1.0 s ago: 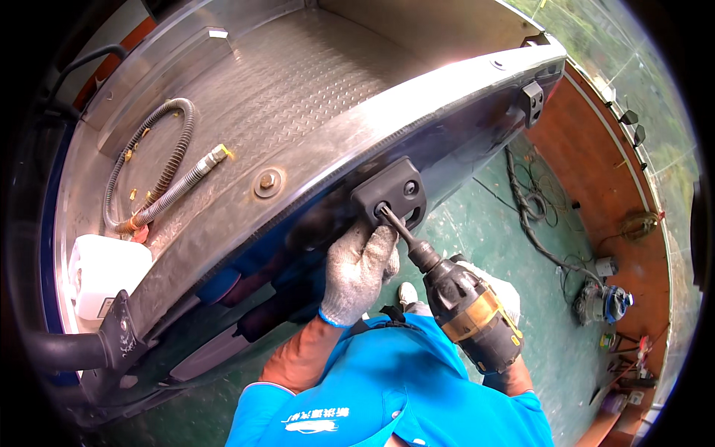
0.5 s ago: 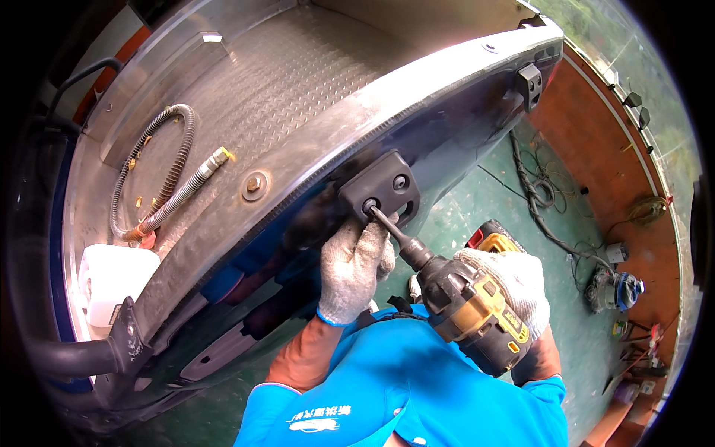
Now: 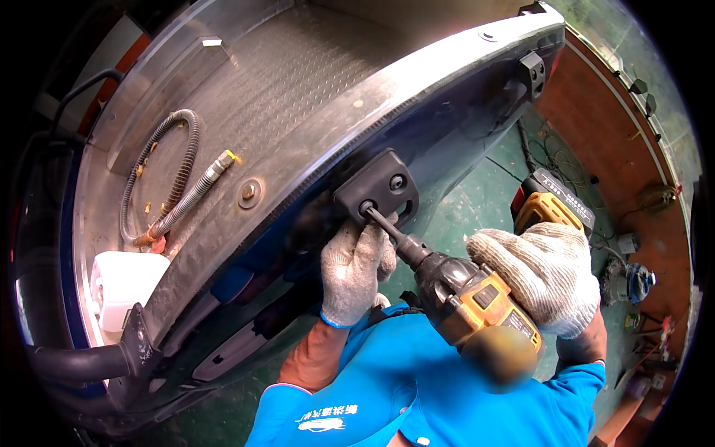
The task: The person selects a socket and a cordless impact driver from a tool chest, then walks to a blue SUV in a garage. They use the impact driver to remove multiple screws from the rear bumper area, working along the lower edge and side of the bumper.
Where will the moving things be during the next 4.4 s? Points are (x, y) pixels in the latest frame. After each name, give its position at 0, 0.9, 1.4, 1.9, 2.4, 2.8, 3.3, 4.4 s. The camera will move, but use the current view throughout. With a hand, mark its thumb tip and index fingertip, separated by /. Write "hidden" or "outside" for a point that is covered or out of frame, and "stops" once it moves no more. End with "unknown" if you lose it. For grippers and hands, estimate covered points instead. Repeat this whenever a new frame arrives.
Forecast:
yellow and black cordless impact driver: (471, 302) (470, 307) (464, 312) (479, 300) (476, 287) (477, 292) (499, 285) (422, 404)
left hand: (376, 221)/(392, 215) (369, 222)/(387, 215) (362, 217)/(381, 209) (361, 221)/(378, 216) (363, 223)/(378, 217) (364, 223)/(378, 216) (356, 231)/(365, 228) (373, 445)/(379, 436)
right hand: (490, 287)/(480, 245) (475, 300)/(463, 258) (473, 298)/(464, 252) (475, 289)/(470, 251) (469, 282)/(466, 247) (477, 279)/(473, 243) (471, 292)/(471, 253) (434, 399)/(400, 397)

